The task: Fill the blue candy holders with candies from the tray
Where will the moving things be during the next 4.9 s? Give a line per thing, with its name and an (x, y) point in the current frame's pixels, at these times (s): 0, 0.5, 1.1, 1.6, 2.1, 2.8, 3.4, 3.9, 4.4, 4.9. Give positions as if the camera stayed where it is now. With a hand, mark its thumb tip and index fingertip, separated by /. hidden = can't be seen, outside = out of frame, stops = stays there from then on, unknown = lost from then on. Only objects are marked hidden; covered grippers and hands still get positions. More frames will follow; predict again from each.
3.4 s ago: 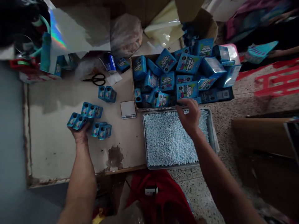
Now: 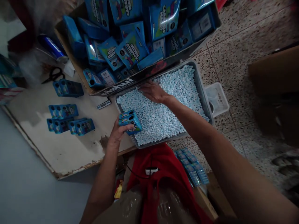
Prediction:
blue candy holder: (130, 125) (150, 119) (147, 115) (147, 111) (144, 109) (151, 112) (146, 115) (145, 114) (148, 115) (142, 114)
blue candy holder: (128, 117) (149, 110) (145, 109) (143, 104) (141, 101) (152, 104) (145, 108) (144, 107) (147, 108) (140, 106)
left hand: (133, 125)/(128, 114) (155, 121)/(148, 109) (154, 119)/(146, 105) (156, 116)/(145, 102) (152, 115)/(139, 99) (154, 121)/(151, 102) (150, 119)/(145, 103) (153, 118)/(146, 102) (154, 117)/(147, 102) (148, 120)/(138, 103)

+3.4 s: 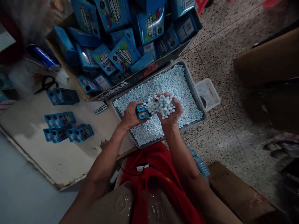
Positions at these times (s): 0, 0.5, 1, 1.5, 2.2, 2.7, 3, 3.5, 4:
blue candy holder: (143, 115) (143, 114) (146, 115) (139, 115) (134, 117) (139, 119) (141, 114) (136, 117) (130, 124)
blue candy holder: (142, 108) (141, 108) (145, 108) (137, 107) (131, 111) (137, 112) (139, 106) (134, 109) (129, 115)
left hand: (148, 118)/(142, 104) (151, 117)/(142, 103) (151, 116)/(143, 103) (147, 120)/(135, 105) (137, 119)/(130, 108) (146, 120)/(138, 105) (149, 119)/(140, 103) (143, 121)/(132, 105) (138, 130)/(130, 110)
right hand: (175, 97)/(166, 97) (174, 95)/(161, 99) (175, 96)/(157, 103) unknown

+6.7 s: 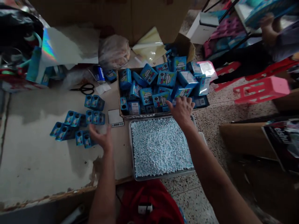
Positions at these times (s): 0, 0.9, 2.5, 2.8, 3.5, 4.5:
blue candy holder: (161, 100) (172, 116) (170, 153) (168, 153) (174, 137) (171, 158)
blue candy holder: (146, 96) (144, 99) (167, 145) (166, 146) (179, 133) (171, 151)
right hand: (166, 100)/(172, 100) (176, 120)/(174, 119) (174, 144)/(179, 150) (174, 142)/(175, 149) (175, 140)/(180, 135) (172, 169)/(169, 149)

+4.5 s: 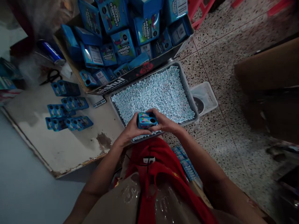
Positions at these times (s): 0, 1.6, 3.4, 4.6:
blue candy holder: (147, 123) (144, 110) (148, 109) (139, 110)
blue candy holder: (146, 116) (142, 103) (147, 103) (137, 104)
left hand: (152, 133)/(143, 118) (147, 116)/(139, 101) (152, 116)/(146, 96) (142, 113)/(137, 101)
right hand: (147, 132)/(146, 115) (156, 89)/(146, 93) (160, 105)/(160, 99) (161, 91)/(152, 96)

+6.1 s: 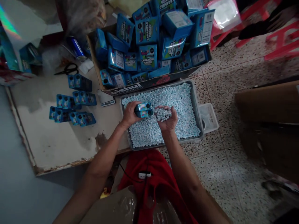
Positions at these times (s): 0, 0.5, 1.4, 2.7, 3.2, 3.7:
blue candy holder: (145, 113) (148, 114) (139, 114) (136, 119) (80, 142) (61, 132)
blue candy holder: (143, 107) (146, 109) (136, 108) (135, 110) (69, 144) (51, 134)
left hand: (144, 117)/(142, 105) (150, 120)/(146, 107) (141, 119)/(136, 107) (138, 127)/(136, 110) (87, 138)/(73, 143) (72, 125)/(61, 129)
right hand: (172, 107)/(165, 110) (174, 107)/(159, 109) (158, 103)/(157, 105) (170, 110)/(171, 111) (159, 68)/(162, 66) (140, 65)/(152, 63)

